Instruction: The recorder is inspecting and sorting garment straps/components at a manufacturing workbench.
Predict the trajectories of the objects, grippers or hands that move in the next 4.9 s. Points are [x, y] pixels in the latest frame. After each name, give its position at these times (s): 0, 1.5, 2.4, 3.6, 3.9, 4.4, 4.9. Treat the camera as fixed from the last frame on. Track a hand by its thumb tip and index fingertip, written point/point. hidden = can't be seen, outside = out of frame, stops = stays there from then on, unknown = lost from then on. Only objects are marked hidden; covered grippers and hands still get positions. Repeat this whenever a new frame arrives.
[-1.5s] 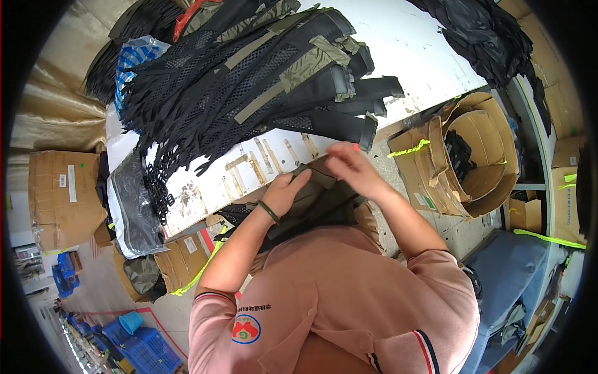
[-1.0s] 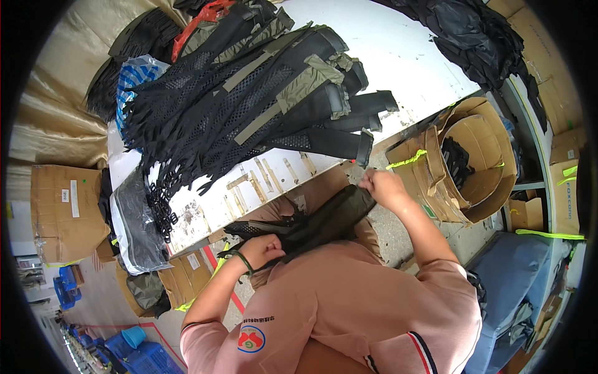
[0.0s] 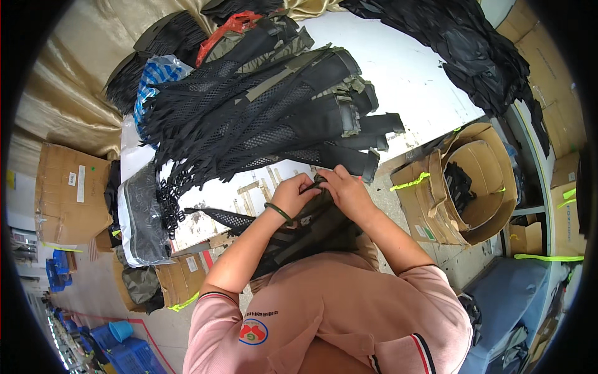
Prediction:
black and olive mesh strap: [266, 217] [292, 235] [308, 233] hidden hidden hidden hidden
black and olive mesh strap: [290, 126] [290, 126] [301, 122] [276, 188] [273, 190] [272, 197] [271, 201]
left hand: [318, 194]/[311, 190] [318, 209]/[320, 200] [318, 249]/[323, 228] [317, 194]/[319, 187] [314, 192]/[313, 185] [321, 203]/[314, 202] [309, 199]/[310, 194]
right hand: [329, 184]/[323, 172] [334, 207]/[332, 204] [350, 124]/[365, 127] [323, 188]/[321, 176] [328, 192]/[316, 175] [325, 174]/[329, 176] [328, 198]/[319, 199]

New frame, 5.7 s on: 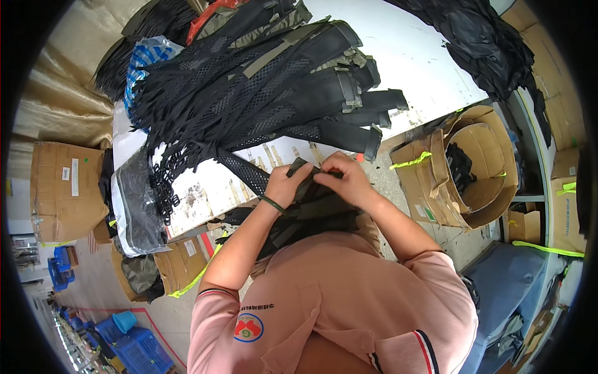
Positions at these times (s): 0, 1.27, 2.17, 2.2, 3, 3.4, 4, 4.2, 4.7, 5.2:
black and olive mesh strap: [266, 185] [272, 194] [315, 215] [315, 214] [319, 218] hidden hidden hidden hidden hidden
black and olive mesh strap: [285, 103] [285, 103] [285, 103] [285, 103] [280, 173] [273, 188] [274, 194] [274, 200] stops
left hand: [310, 169]/[312, 179] [318, 206]/[320, 193] [272, 248]/[256, 244] [272, 246]/[256, 243] [318, 162]/[322, 155] [324, 176]/[317, 172] [326, 192]/[320, 189] [324, 188]/[319, 183] [320, 192]/[314, 187] [310, 184]/[315, 177]
right hand: [318, 180]/[325, 173] [326, 175]/[330, 169] [368, 143]/[379, 141] [362, 127]/[374, 124] [345, 158]/[355, 148] [338, 168]/[334, 155] [331, 159]/[335, 163] [332, 168]/[332, 177] [325, 178]/[325, 185] [334, 193]/[329, 190]

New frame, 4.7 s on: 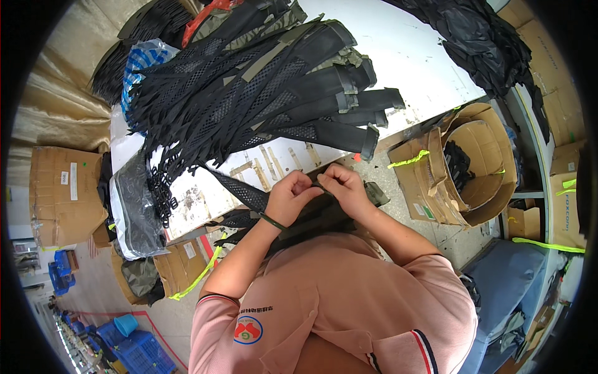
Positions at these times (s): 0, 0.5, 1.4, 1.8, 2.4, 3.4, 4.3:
black and olive mesh strap: [269, 203] [266, 201] [272, 203] [308, 219] [296, 227] hidden hidden
black and olive mesh strap: [257, 69] [257, 69] [257, 69] [257, 69] [258, 69] [274, 218] [284, 217]
left hand: [316, 194]/[310, 188] [306, 186]/[311, 178] [316, 189]/[316, 191] [267, 245]/[257, 246] [256, 148]/[252, 143] [316, 192]/[308, 191] [311, 192]/[313, 186]
right hand: [321, 179]/[322, 186] [330, 194]/[325, 192] [332, 180]/[334, 170] [385, 208]/[388, 201] [285, 40]/[292, 50] [326, 185]/[318, 176] [331, 185]/[322, 186]

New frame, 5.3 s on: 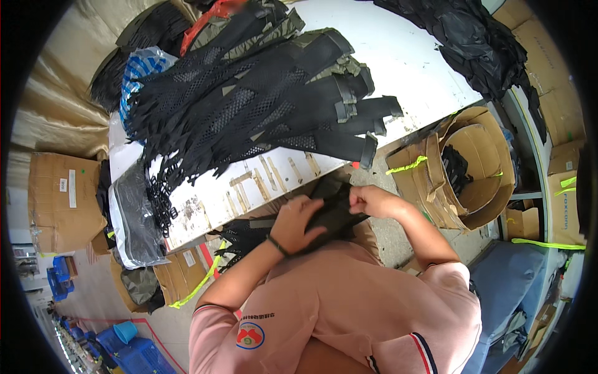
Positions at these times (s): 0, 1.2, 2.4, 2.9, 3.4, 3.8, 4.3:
black and olive mesh strap: hidden [259, 208] [260, 217] [263, 221] [298, 227] stops
left hand: [323, 225]/[322, 205] [322, 183]/[323, 183] [302, 192]/[307, 186] [304, 181]/[302, 195] [263, 252]/[255, 252] [285, 198]/[281, 192] [264, 122]/[251, 99]
right hand: [352, 211]/[357, 205] [328, 187]/[327, 169] [328, 196]/[323, 197] [320, 191]/[324, 189] [373, 200]/[377, 196] [294, 61]/[310, 56] [290, 127]/[296, 127]

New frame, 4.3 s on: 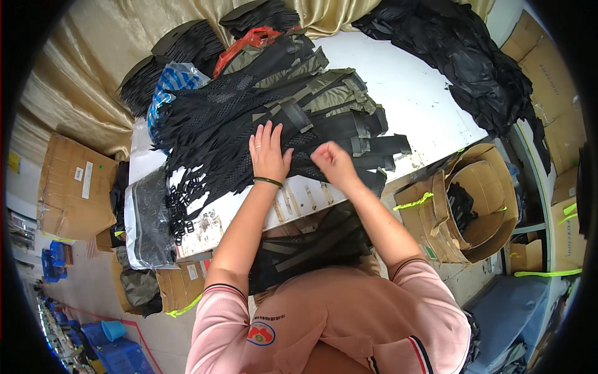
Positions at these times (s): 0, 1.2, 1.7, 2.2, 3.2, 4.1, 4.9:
black and olive mesh strap: [266, 129] [273, 238] [285, 248] [289, 245] [302, 248] [318, 248] hidden
black and olive mesh strap: hidden hidden hidden [302, 148] [302, 148] [299, 148] [278, 218]
left hand: [289, 150]/[281, 127] [313, 205]/[308, 206] [320, 228]/[314, 223] [310, 217]/[313, 214] [325, 239]/[320, 237] [310, 199]/[306, 182] [315, 194]/[317, 190]
right hand: [313, 157]/[318, 158] [323, 199]/[316, 185] [324, 195]/[327, 199] [328, 232]/[322, 230] [334, 222]/[336, 220] [347, 144]/[363, 143] [323, 203]/[321, 186]

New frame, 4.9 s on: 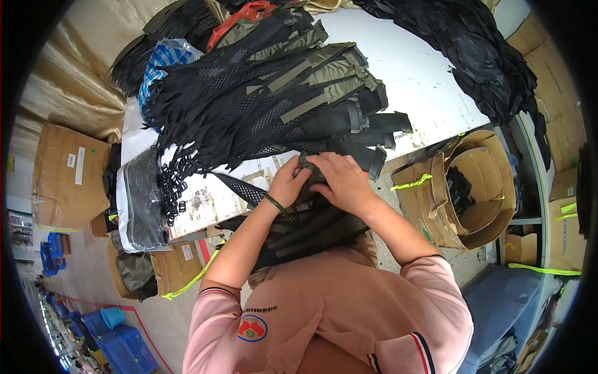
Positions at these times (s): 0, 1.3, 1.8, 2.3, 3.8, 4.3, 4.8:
black and olive mesh strap: [271, 194] [274, 216] [274, 217] [281, 221] [315, 214] [314, 230] [319, 233]
black and olive mesh strap: [299, 129] [299, 129] [299, 129] [299, 129] [299, 129] [301, 130] [285, 174]
left hand: [310, 170]/[312, 166] [325, 195]/[320, 192] [314, 188]/[313, 185] [324, 194]/[331, 188] [311, 226]/[299, 218] [286, 248]/[276, 240] [324, 182]/[327, 160]
right hand: [319, 179]/[317, 161] [329, 180]/[331, 189] [341, 173]/[334, 178] [338, 193]/[336, 185] [377, 172]/[380, 178] [352, 123]/[367, 125] [332, 177]/[334, 169]

